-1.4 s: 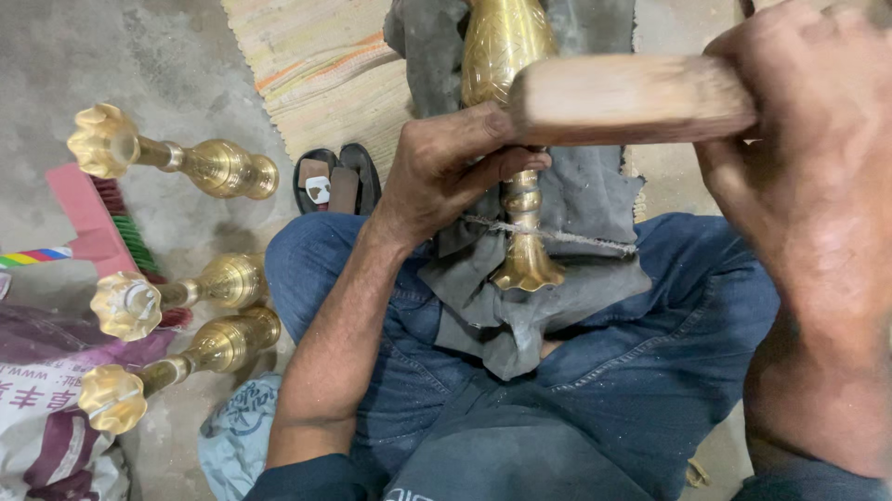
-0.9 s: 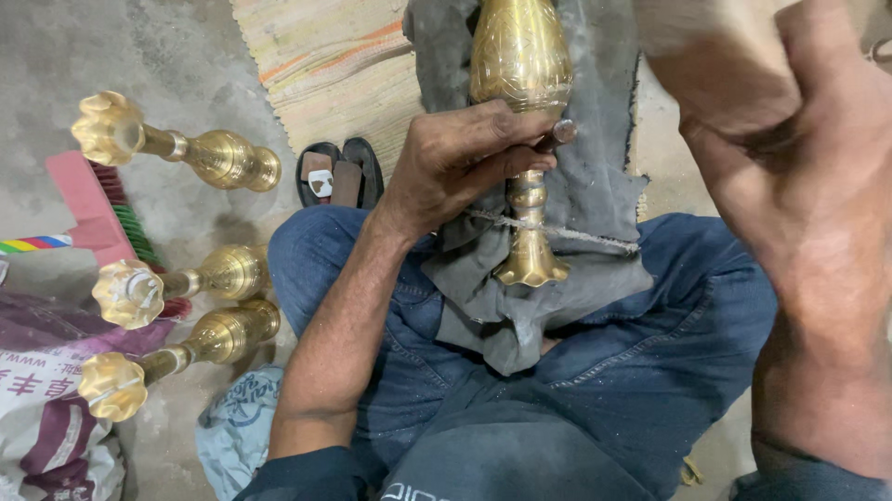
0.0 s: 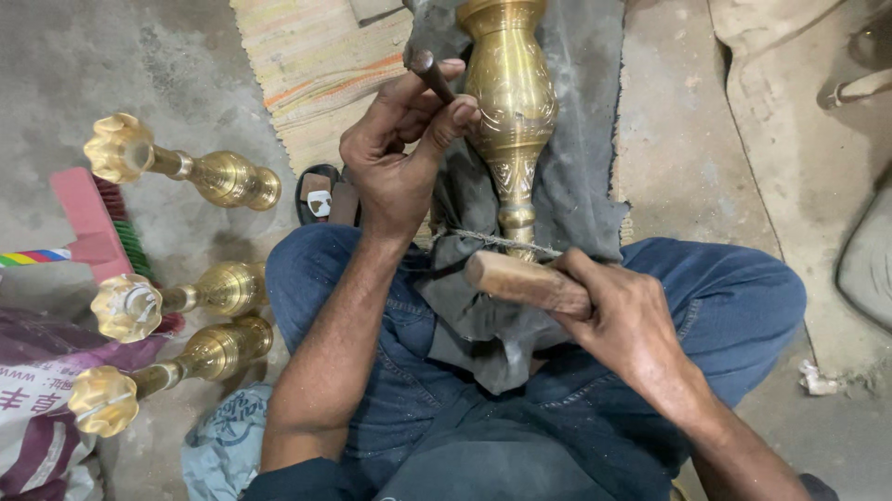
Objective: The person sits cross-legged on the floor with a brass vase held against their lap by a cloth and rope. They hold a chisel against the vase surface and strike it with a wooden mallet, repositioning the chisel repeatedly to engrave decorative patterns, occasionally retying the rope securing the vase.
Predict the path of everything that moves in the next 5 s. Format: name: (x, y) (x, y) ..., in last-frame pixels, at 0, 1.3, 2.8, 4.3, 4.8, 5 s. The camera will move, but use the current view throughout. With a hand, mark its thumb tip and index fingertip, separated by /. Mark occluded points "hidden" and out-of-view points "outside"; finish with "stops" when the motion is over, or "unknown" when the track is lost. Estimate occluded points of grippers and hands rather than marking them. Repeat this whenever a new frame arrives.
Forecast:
wooden mallet: (557, 292) (687, 36) (643, 67) (626, 71) (629, 71) (642, 75)
dark metal chisel: (442, 88) (525, 122) (509, 128) stops
left hand: (463, 110)/(444, 65) (532, 149)/(522, 109) (524, 146)/(508, 113) (525, 149)/(507, 118) stops
right hand: (551, 306)/(565, 274) (688, 79)/(710, 26) (678, 97)/(705, 72) (678, 112)/(706, 80) (680, 112)/(700, 78) (683, 118)/(700, 86)

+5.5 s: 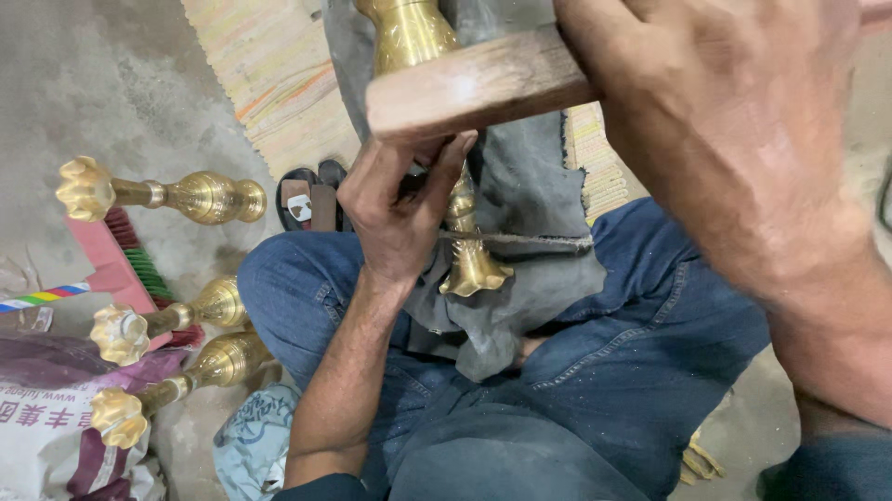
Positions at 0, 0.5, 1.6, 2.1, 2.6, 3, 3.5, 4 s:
wooden mallet: (557, 67) (563, 59) (597, 117) (554, 56) outside outside (592, 16) (614, 44)
dark metal chisel: (440, 124) (448, 135) hidden (400, 154) (321, 107) (397, 97) (485, 83) (479, 101)
left hand: (463, 142)/(443, 124) (466, 146)/(442, 125) (462, 175)/(441, 154) (423, 155)/(399, 138) (337, 110)/(318, 89) (421, 122)/(397, 80) (495, 113)/(484, 61) (492, 118)/(474, 90)
right hand: (625, 74)/(623, 37) (649, 66)/(628, 45) (602, 89)/(617, 44) (541, 74)/(552, 6) (430, 72)/outside (488, 45)/outside (598, 47)/outside (642, 56)/(663, 20)

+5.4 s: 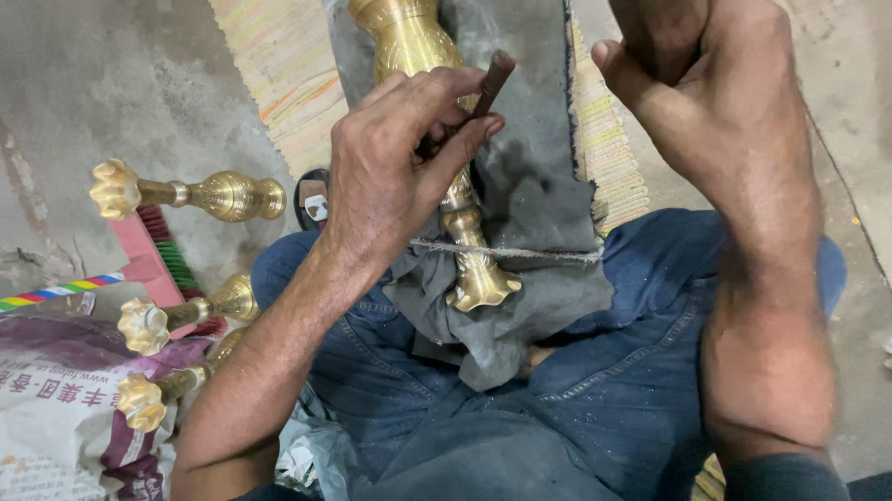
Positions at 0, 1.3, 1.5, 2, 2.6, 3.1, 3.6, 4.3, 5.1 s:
wooden mallet: (662, 35) (647, 45) (652, 45) (603, 58) (639, 49) (598, 51) (587, 56) (607, 48) (573, 79)
dark metal chisel: (485, 100) (489, 99) (489, 99) (488, 104) (489, 106) (493, 108) (487, 112) (486, 119) (481, 131)
left hand: (492, 129)/(473, 84) (498, 128)/(486, 83) (498, 130)/(483, 82) (497, 135)/(482, 92) (497, 138)/(485, 88) (499, 142)/(491, 91) (493, 145)/(479, 102) (494, 153)/(481, 100) (486, 162)/(472, 129)
right hand: (626, 71)/(665, 26) (620, 78)/(624, 48) (616, 85)/(644, 53) (601, 60)/(629, 76) (604, 78)/(632, 74) (574, 65)/(610, 60) (616, 61)/(623, 32) (610, 63)/(644, 78) (607, 76)/(630, 64)

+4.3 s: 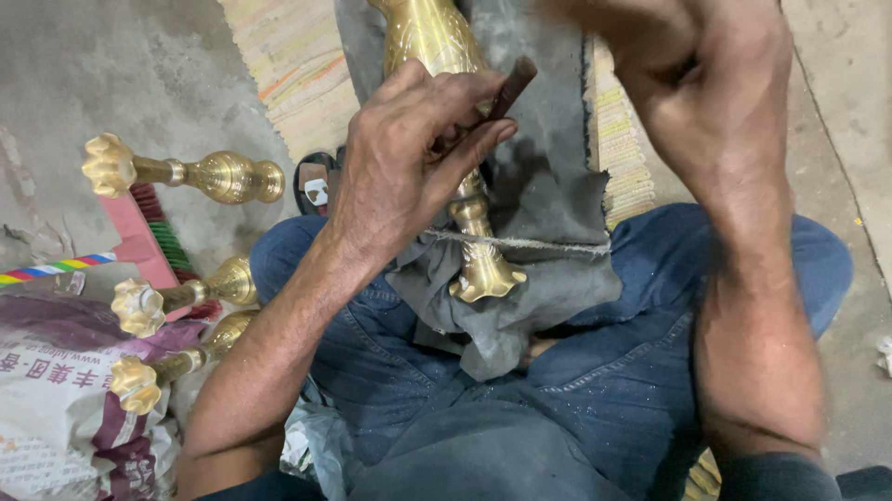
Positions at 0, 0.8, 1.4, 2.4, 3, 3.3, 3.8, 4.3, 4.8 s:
wooden mallet: (641, 25) (611, 56) (678, 34) (603, 364) (511, 433) stops
dark metal chisel: (503, 100) (496, 113) (497, 112) (429, 238) (499, 343) (482, 325) (429, 305) (220, 262) (148, 186)
engraved brass vase: (445, 122) (445, 122) (445, 122) (445, 122) (445, 122) (448, 118) (518, 74) (821, 28) (711, 52)
thin grey rope: (516, 242) (516, 242) (516, 242) (517, 236) (476, 297) (516, 304) (519, 262) (536, 256) (536, 256)
left hand: (510, 136)/(500, 80) (500, 146)/(487, 110) (501, 150)/(494, 91) (437, 231)/(443, 201) (500, 354)/(505, 336) (494, 334)/(502, 307) (456, 285)/(453, 272) (226, 229)/(207, 213) (142, 116)/(114, 127)
right hand: (631, 47)/(666, 64) (629, 60)/(655, 48) (660, 77)/(662, 43) (601, 359)/(615, 305) (519, 250)/(461, 213) (521, 228)/(466, 210) (572, 151)/(634, 91) outside outside

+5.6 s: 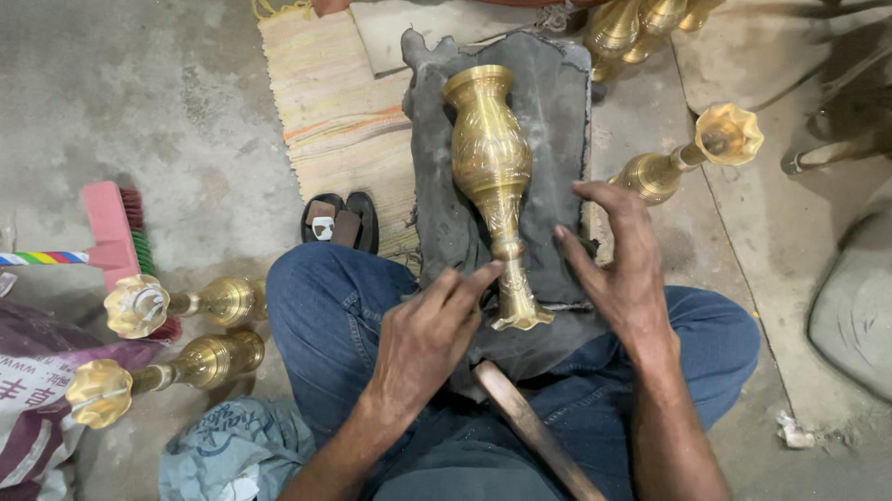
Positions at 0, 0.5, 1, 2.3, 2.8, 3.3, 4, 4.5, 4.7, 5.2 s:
wooden mallet: (538, 436) (538, 436) (538, 436) (538, 436) (538, 436) (538, 436) (546, 427) (532, 176) (513, 129) (511, 157)
dark metal chisel: (360, 280) (473, 337) (452, 316) (399, 275) (389, 277) (429, 248) (453, 240) (449, 236) (453, 244) (448, 243)
thin grey rope: (537, 308) (507, 318) (513, 305) (496, 237) (514, 248) stops
left hand: (473, 319)/(488, 271) (487, 343)/(484, 321) (497, 321)/(485, 310) (406, 264)/(399, 256) (389, 283)/(383, 264) (430, 258)/(430, 228) (471, 250)/(460, 227) (469, 251)/(456, 235) (471, 261)/(456, 243) (468, 255)/(451, 245)
right hand: (562, 233)/(586, 189) (455, 93)/(464, 53) (461, 53)/(470, 31) (472, 56)/(473, 42) unknown

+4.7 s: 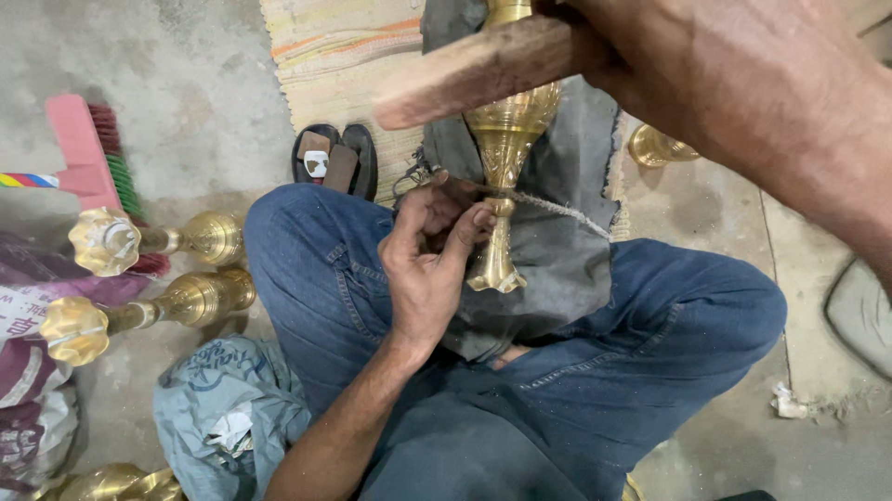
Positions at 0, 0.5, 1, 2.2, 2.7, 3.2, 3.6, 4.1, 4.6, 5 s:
wooden mallet: (544, 53) (533, 92) (536, 69) (563, 108) (561, 110) (559, 112) (579, 119) (625, 157) (646, 168) (651, 187)
dark metal chisel: (457, 193) (451, 192) (454, 189) (457, 204) (456, 207) (457, 214) (455, 218) (454, 238) (442, 264) (434, 281)
left hand: (477, 215)/(461, 193) (474, 208)/(454, 194) (478, 206)/(458, 194) (471, 215)/(451, 199) (474, 220)/(448, 209) (482, 230)/(457, 222) (479, 230)/(449, 227) (478, 235)/(450, 222) (473, 241)/(448, 226) (471, 250)/(453, 237)
right hand: (578, 57)/(571, 14) (587, 66)/(578, 47) (594, 67)/(587, 40) (578, 92)/(575, 56) unknown

